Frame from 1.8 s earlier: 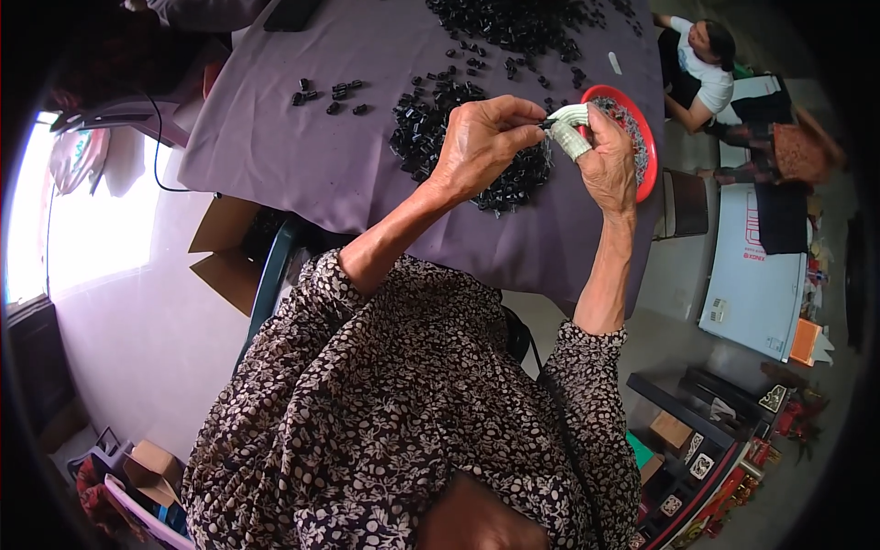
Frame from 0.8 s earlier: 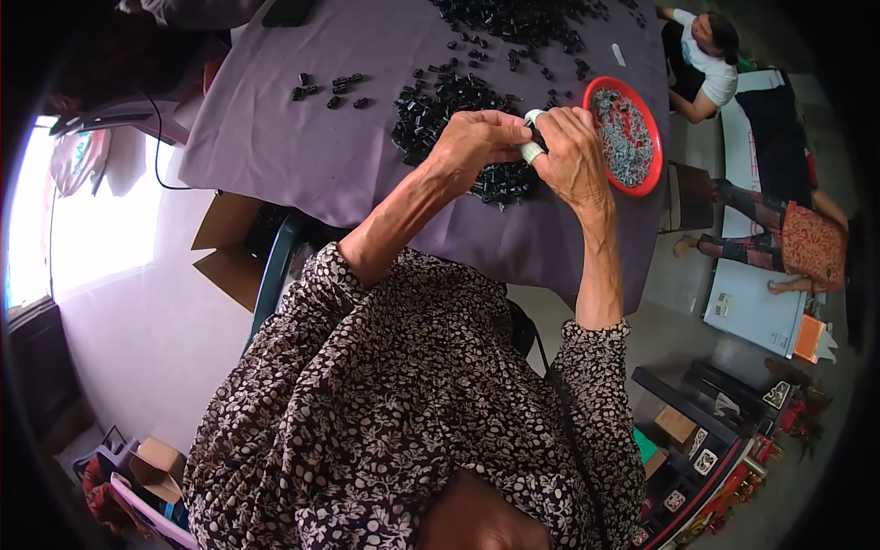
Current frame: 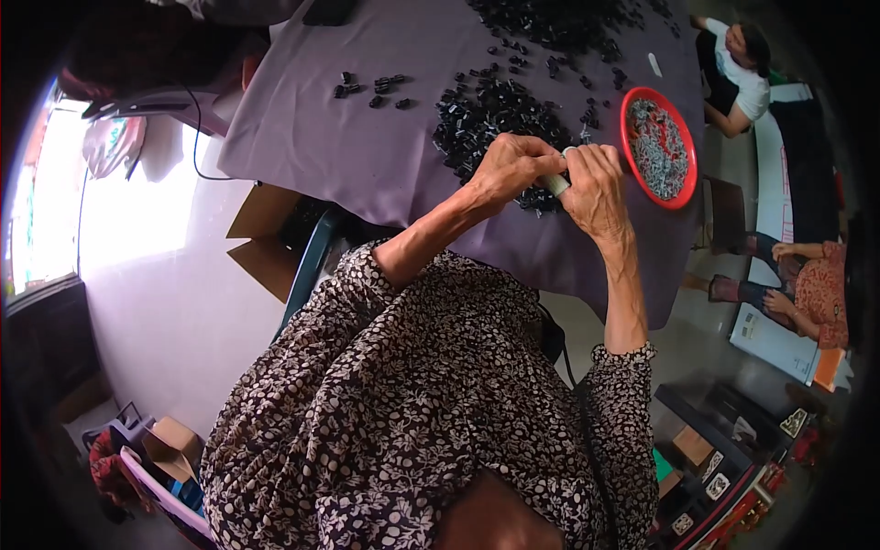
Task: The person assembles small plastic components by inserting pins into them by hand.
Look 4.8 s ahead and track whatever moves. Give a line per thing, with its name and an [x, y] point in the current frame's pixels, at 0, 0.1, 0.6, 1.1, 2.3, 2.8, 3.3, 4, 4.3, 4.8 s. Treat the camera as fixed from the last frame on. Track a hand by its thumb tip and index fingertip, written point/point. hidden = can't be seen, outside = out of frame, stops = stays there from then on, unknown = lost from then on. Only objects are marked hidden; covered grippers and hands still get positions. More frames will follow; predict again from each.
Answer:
left hand: [560, 164]/[559, 169] [558, 169]/[556, 174] [555, 193]/[552, 195] [557, 191]/[554, 195] [382, 121]/[378, 111] [518, 183]/[521, 174] [529, 155]/[540, 140] [513, 168]/[524, 157] [513, 139]/[525, 127] [496, 213]/[505, 201]
right hand: [549, 167]/[571, 169] [551, 169]/[569, 174] [547, 193]/[570, 196] [546, 191]/[567, 196] [596, 165]/[598, 159] [601, 172]/[601, 165] [595, 172]/[590, 161] [550, 173]/[544, 160] [570, 153]/[563, 140] [525, 164]/[526, 160]

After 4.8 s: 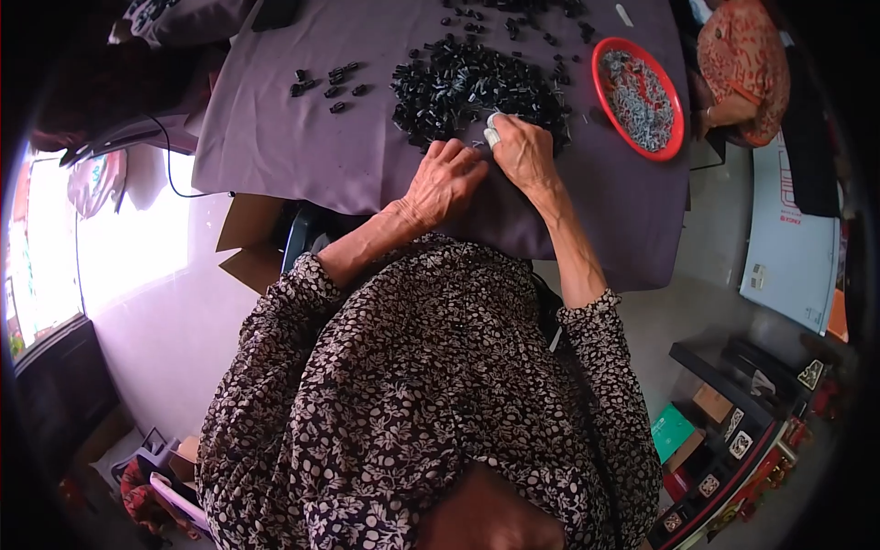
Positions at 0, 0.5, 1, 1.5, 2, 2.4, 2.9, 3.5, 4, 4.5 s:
left hand: [473, 186]/[480, 172] [484, 157]/[480, 152] [488, 152]/[491, 165] [495, 171]/[492, 167] [450, 103]/[450, 94] [422, 169]/[426, 153] [430, 171]/[439, 154] [471, 139]/[478, 132] [487, 123]/[491, 115] [495, 126]/[500, 119]
right hand: [497, 132]/[497, 128] [503, 142]/[509, 134] [505, 168]/[512, 159] [545, 163]/[545, 155] [539, 185]/[535, 180] [496, 188]/[492, 176] [515, 161]/[511, 147] [543, 159]/[536, 149] [528, 130]/[523, 122] [519, 127]/[516, 118]

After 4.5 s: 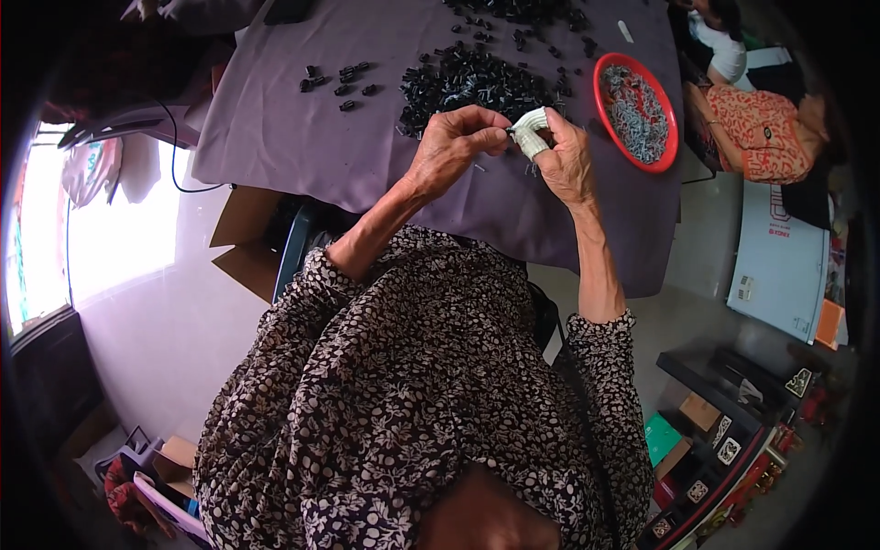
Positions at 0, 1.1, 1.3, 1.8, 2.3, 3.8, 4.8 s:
small black plastic component: [510, 132] [516, 102] [500, 93] [489, 92] [487, 94] [548, 99] [531, 97]
left hand: [502, 133]/[507, 126] [504, 103]/[508, 99] [490, 92]/[495, 90] [479, 93]/[484, 92] [478, 95]/[482, 92] [534, 101]/[540, 97] [517, 93]/[521, 97]
right hand: [525, 135]/[522, 126] [529, 120]/[532, 112] [510, 148]/[513, 140] [514, 148]/[516, 142] [474, 153]/[478, 148] [568, 106]/[562, 88] [531, 112]/[543, 91]

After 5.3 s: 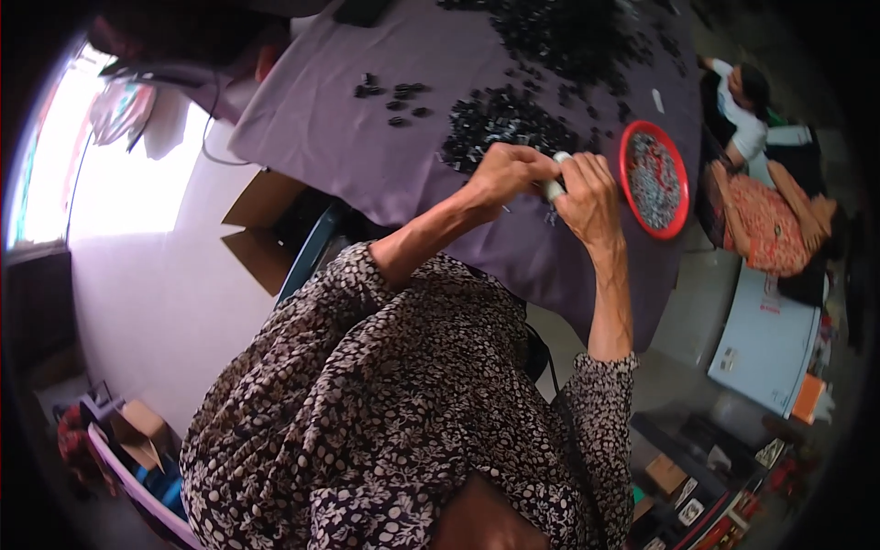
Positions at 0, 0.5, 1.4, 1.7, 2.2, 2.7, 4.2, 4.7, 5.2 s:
small black plastic component: hidden hidden hidden hidden hidden [514, 225] [550, 183] [544, 179] [503, 123]
left hand: [551, 168]/[554, 172] [555, 194]/[552, 200] [417, 103]/[418, 92] [374, 87]/[374, 74] [457, 189]/[464, 184] [513, 223]/[507, 232] [541, 182]/[548, 179] [541, 180]/[544, 177] [491, 122]/[497, 122]
right hand: [558, 180]/[565, 176] [542, 197]/[566, 201] [561, 201]/[568, 196] [532, 206]/[536, 199] [517, 217]/[516, 210] [522, 236]/[529, 230] [564, 189]/[562, 180] [557, 182]/[561, 175] [492, 199]/[495, 191]

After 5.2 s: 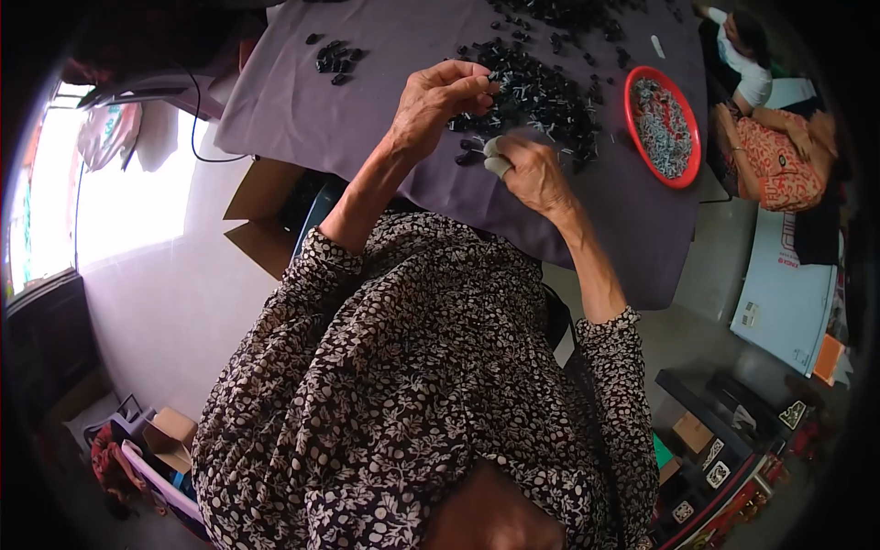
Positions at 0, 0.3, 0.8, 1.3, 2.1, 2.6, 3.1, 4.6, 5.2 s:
small black plastic component: [494, 77] [487, 87] [501, 96] [569, 105] [569, 110] [585, 111] [595, 120] [574, 119] [565, 116]
left hand: [481, 77]/[488, 77] [474, 85]/[480, 86] [491, 90]/[496, 91] [549, 100]/[553, 100] [553, 105]/[558, 103] [568, 110]/[572, 109] [583, 120]/[585, 118] [560, 117]/[563, 115] [550, 109]/[554, 112]
right hand: [493, 158]/[496, 149] [476, 159]/[478, 148] [500, 149]/[501, 143] [597, 113]/[587, 100] [576, 123]/[574, 103] [604, 119]/[595, 105] [622, 117]/[600, 103] [583, 124]/[579, 117] [558, 123]/[570, 111]

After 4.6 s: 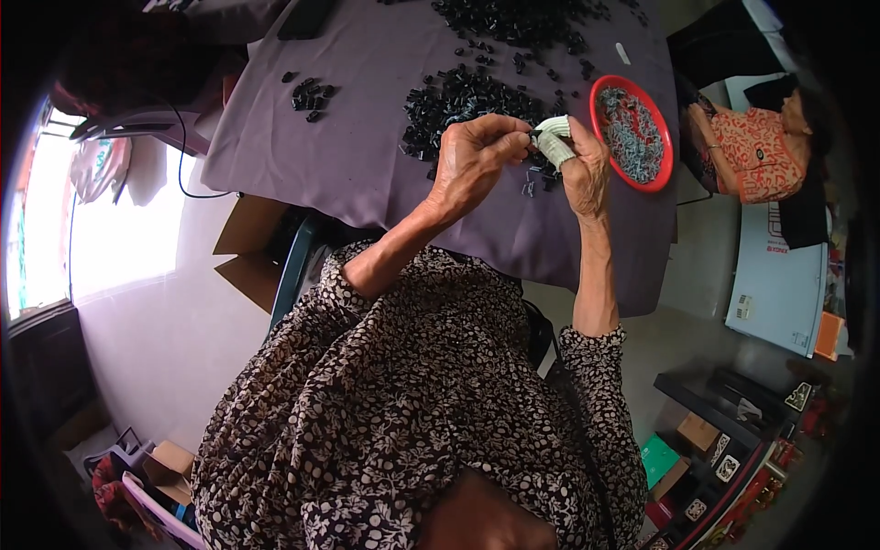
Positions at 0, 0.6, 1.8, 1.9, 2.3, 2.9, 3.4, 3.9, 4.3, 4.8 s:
small black plastic component: [533, 136] [526, 134] hidden hidden hidden hidden [342, 102] stops
left hand: [522, 135]/[526, 133] [514, 128]/[519, 131] [522, 156]/[523, 159] [521, 160]/[521, 161] [522, 168]/[520, 172] [357, 97]/[355, 89] [399, 156]/[405, 144] [472, 178]/[470, 174] [485, 189]/[484, 198] [519, 204]/[519, 196]
right hand: [547, 140]/[543, 133] [523, 141]/[534, 128] [516, 159]/[535, 159] [516, 159]/[535, 159] [519, 169]/[534, 168] [483, 171]/[482, 158] [491, 165]/[489, 164] [500, 173]/[503, 171] [500, 200]/[500, 187] [566, 206]/[564, 200]

